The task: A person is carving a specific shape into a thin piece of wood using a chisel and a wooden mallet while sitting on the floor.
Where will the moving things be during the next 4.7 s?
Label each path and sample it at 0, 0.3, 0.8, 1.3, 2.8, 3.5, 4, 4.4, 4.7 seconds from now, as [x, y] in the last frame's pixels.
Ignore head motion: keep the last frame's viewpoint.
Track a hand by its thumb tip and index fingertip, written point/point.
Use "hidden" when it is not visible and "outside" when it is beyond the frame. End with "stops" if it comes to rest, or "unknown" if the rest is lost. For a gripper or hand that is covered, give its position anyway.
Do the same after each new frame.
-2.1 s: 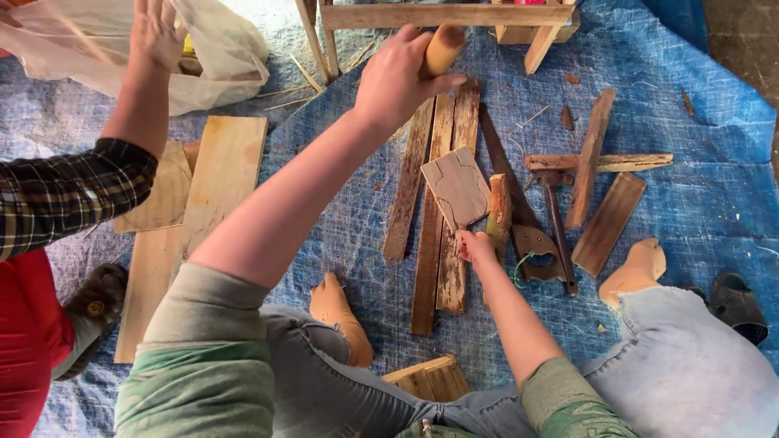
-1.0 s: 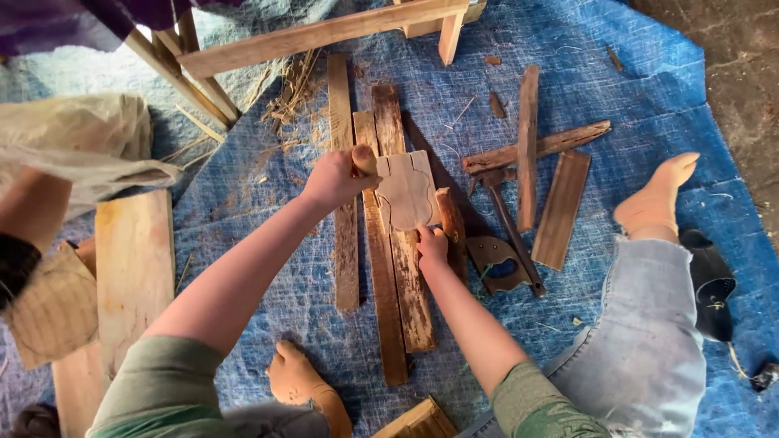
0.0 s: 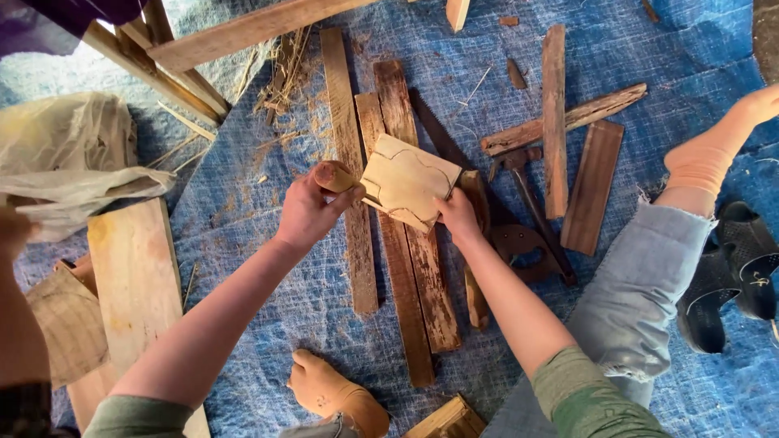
wooden-handled chisel: [341, 184] [363, 199] [371, 196] [370, 195] [379, 178] [384, 189] [380, 191] [390, 183] [386, 187]
thick branch mallet: [476, 243] [476, 243] [476, 243] [482, 255] [496, 246] [412, 193] [395, 192] [370, 175] [474, 107]
left hand: [360, 193]/[349, 175] [378, 202]/[363, 188] [393, 202]/[369, 191] [394, 201]/[369, 195] [397, 190]/[386, 183] [400, 195]/[388, 191] [401, 199]/[388, 196] [410, 194]/[397, 193] [404, 201]/[397, 191]
right hand: [434, 195]/[444, 187] [451, 231]/[468, 210] [450, 254]/[457, 234] [483, 279]/[493, 258] [494, 287]/[501, 276] [484, 242]/[483, 184] [475, 234]/[460, 178] [452, 221]/[459, 177] [493, 218]/[506, 178]

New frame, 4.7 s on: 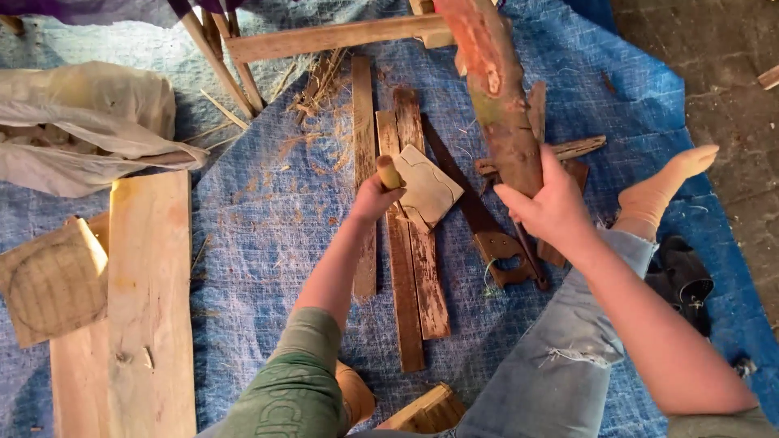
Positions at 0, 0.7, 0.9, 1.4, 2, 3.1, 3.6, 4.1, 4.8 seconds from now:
wooden-handled chisel: [391, 180] [374, 180] [373, 173] [380, 160] [360, 178] [391, 166] [389, 168] [383, 169] [381, 170]
thick branch mallet: [497, 95] [473, 264] [471, 271] [474, 267] [451, 258] [456, 284] stops
left hand: [405, 194]/[400, 185] [391, 193]/[388, 184] [386, 190]/[384, 185] [388, 174]/[374, 159] [367, 195]/[353, 182] [409, 162]/[403, 166] [405, 163]/[399, 172] [398, 160]/[395, 170] [397, 160]/[394, 168]
right hand: [495, 189]/[507, 159] [474, 308]/[481, 294] [470, 312]/[478, 298] [470, 307]/[477, 298] [458, 308]/[474, 282] [458, 328]/[459, 320] stops

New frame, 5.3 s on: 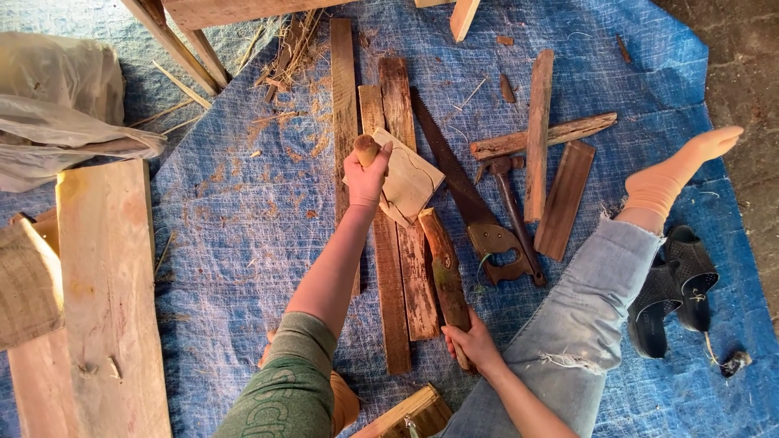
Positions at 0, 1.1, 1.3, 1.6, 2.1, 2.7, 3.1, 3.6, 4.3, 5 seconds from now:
wooden-handled chisel: [368, 157] [392, 160] [386, 156] [387, 156] [391, 157] [387, 152] stops
thick branch mallet: [447, 282] [490, 92] [415, 146] [450, 79] [557, 58] [477, 76] [608, 32] [580, 37] [404, 149] [451, 76]
left hand: [388, 145]/[384, 156] [414, 162]/[404, 166] [408, 158]/[401, 163] [407, 158]/[399, 162] [410, 159]/[404, 163] [407, 157]/[402, 158] [408, 162]/[402, 163] [405, 160]/[398, 161] stops
right hand: [445, 329]/[447, 315] [492, 215]/[536, 144] [469, 217]/[491, 170] [480, 199]/[513, 122] [511, 151]/[578, 59] [490, 170]/[517, 112] [525, 119]/[631, 11] [508, 117]/[600, 5] [460, 213]/[448, 151] [473, 188]/[502, 109]

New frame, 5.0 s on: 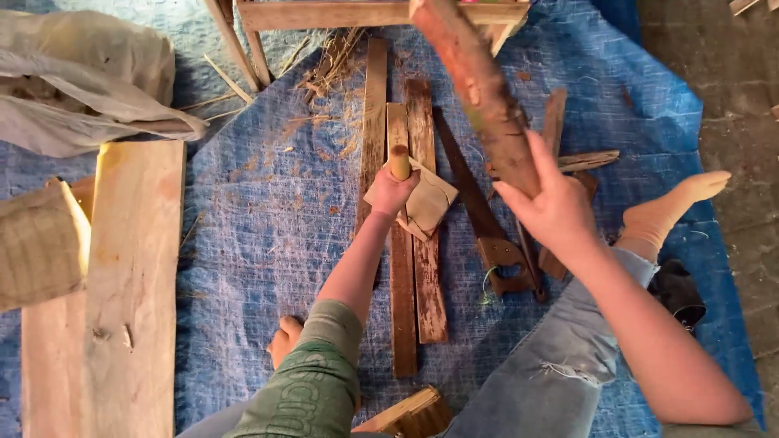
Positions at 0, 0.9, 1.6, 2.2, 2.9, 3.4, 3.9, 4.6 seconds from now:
wooden-handled chisel: [399, 168] [394, 174] [360, 206] [382, 240] [397, 193] [408, 199] [412, 203] [428, 179]
thick branch mallet: [483, 95] [444, 203] [433, 216] [434, 216] [472, 199] [558, 146] [546, 141] [457, 234]
left hand: [420, 173]/[410, 173] [413, 179]/[405, 180] [391, 212]/[377, 211] [408, 247]/[399, 237] [421, 202]/[408, 204] [430, 208]/[415, 210] [433, 212]/[417, 213] [448, 189]/[427, 192]
right hand: [492, 190]/[522, 126] [459, 251]/[469, 215] [450, 255]/[461, 229] [447, 260]/[461, 235] [474, 257]/[497, 230] [518, 251]/[566, 200] [503, 248]/[556, 200] [458, 274]/[478, 250]

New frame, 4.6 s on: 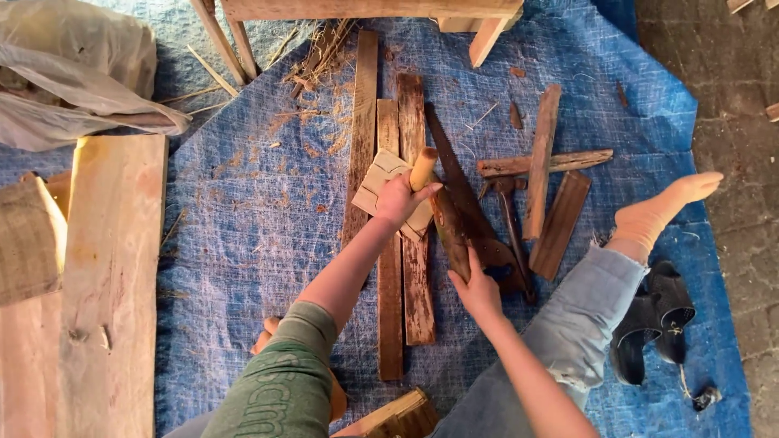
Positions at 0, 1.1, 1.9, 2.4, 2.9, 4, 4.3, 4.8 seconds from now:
wooden-handled chisel: [420, 174] [356, 166] [367, 156] [389, 171] [393, 177] [395, 181] [397, 181] [361, 187]
thick branch mallet: [450, 231] [435, 226] [449, 225] [448, 225] [505, 144] [447, 125] [512, 114] [480, 186]
left hand: [441, 186]/[419, 187] [377, 162]/[360, 171] [388, 159]/[377, 161] [411, 172]/[394, 169] [414, 180]/[399, 175] [417, 190]/[399, 190] [417, 192]/[399, 192] [378, 182]/[367, 183]
right hand: [451, 272]/[471, 248] [444, 273]/[460, 246] [454, 274]/[472, 248] [451, 273]/[470, 247] [504, 231]/[538, 193] [477, 225]/[510, 171] [514, 211]/[549, 147] [484, 260]/[509, 221]

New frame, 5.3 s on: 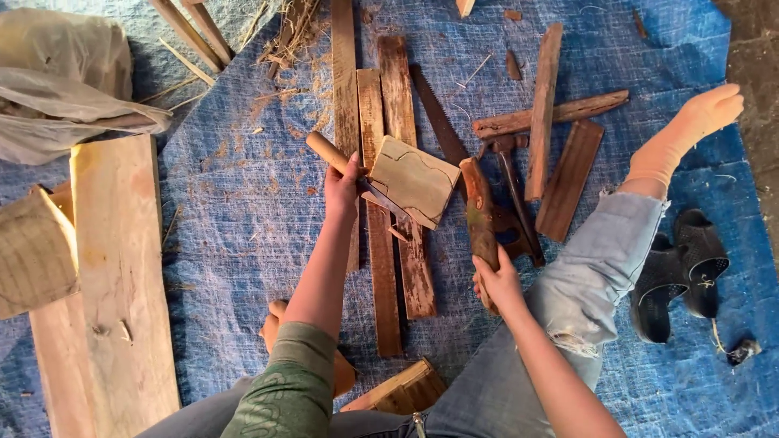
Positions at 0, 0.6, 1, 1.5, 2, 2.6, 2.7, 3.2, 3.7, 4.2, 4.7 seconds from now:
wooden-handled chisel: [351, 174] [360, 170] [317, 197] [333, 191] [298, 219] [297, 198] [297, 193] [284, 186] [332, 215] [331, 180] [332, 179]
thin wood piece with drawn curved outline: [413, 181] [413, 181] [413, 181] [394, 181] [361, 186] [357, 187] [356, 187] [353, 182] [365, 186] [364, 189] [360, 179]
thick branch mallet: [481, 229] [463, 225] [447, 229] [440, 231] stops
left hand: [354, 154]/[349, 163] [333, 136]/[359, 146] [322, 171]/[321, 185] [348, 182]/[340, 186] [298, 194]/[283, 204] [285, 174]/[289, 183] [286, 171]/[291, 179] [293, 167]/[294, 176] [348, 217]/[342, 221] [351, 165]/[345, 175] [343, 156]/[339, 171]
right hand: [471, 259]/[490, 244] [453, 271]/[477, 245] [446, 261]/[466, 234] [409, 226]/[421, 225] [391, 228]/[394, 210] [396, 233]/[400, 213] [387, 240]/[387, 225] [383, 232]/[397, 198] [398, 228]/[409, 208] [398, 223]/[400, 191] [398, 216]/[398, 192]

